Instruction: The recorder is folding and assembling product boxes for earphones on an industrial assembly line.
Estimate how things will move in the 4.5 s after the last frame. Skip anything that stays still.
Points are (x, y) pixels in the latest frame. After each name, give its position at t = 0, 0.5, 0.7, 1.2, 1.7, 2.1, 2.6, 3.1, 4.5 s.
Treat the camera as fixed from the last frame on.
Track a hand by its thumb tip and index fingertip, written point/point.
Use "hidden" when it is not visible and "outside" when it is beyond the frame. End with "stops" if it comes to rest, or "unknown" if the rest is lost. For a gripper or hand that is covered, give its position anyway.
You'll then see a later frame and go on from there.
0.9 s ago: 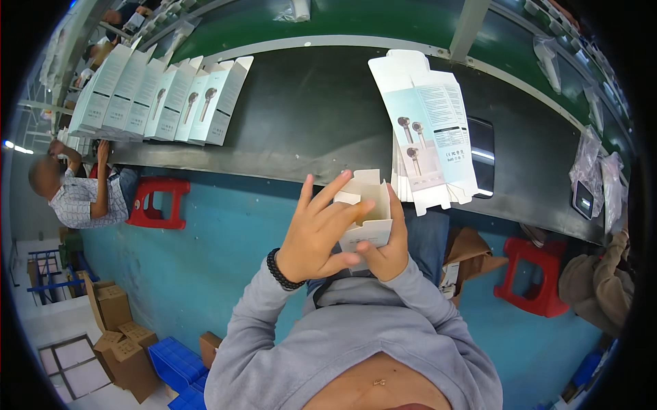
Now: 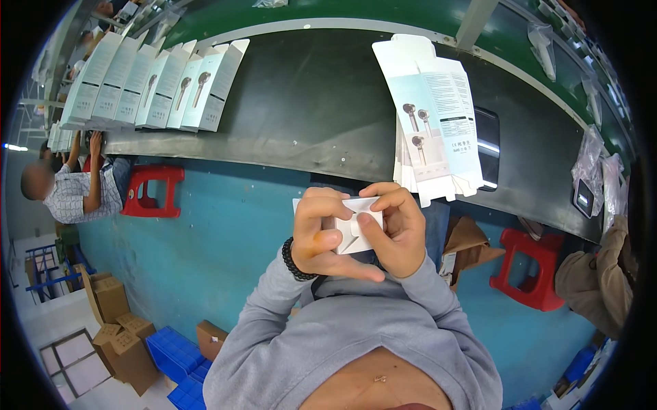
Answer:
light blue earphone box: (354, 225) (339, 222) (306, 230) (141, 91) (142, 85) stops
light blue earphone box: (431, 121) (431, 121) (431, 121) (431, 121) (460, 142) (389, 229) (353, 177) (350, 194) (370, 209)
left hand: (384, 280)/(336, 236) (349, 286)/(288, 199) (288, 250)/(277, 186) (138, 114)/(112, 126) (341, 180)/(305, 169) (373, 246)/(382, 194) (363, 174)/(286, 110) (342, 228)/(340, 161) (369, 225)/(358, 196)
right hand: (363, 220)/(374, 209) (337, 274)/(365, 174) (340, 279)/(354, 167) (421, 214)/(434, 162) (509, 245)/(504, 221) (429, 237)/(440, 221) (366, 221)/(378, 216) (387, 208)/(385, 181) (399, 224)/(399, 185)

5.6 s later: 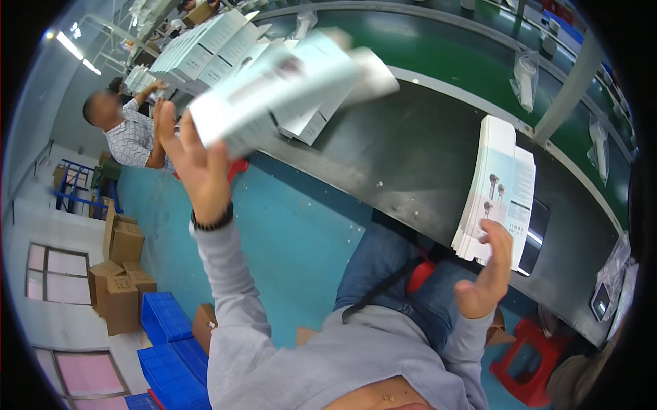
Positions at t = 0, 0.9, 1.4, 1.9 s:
light blue earphone box: (275, 90) (235, 52) stops
light blue earphone box: (503, 193) (503, 193) (503, 193) (441, 206)
left hand: (236, 142)/(183, 109) (232, 65)/(198, 52) (254, 60)/(225, 32) (458, 274)/(490, 297)
right hand: (447, 290)/(485, 227) (483, 263)/(501, 240) (474, 267)/(494, 240) (503, 321)/(501, 303)

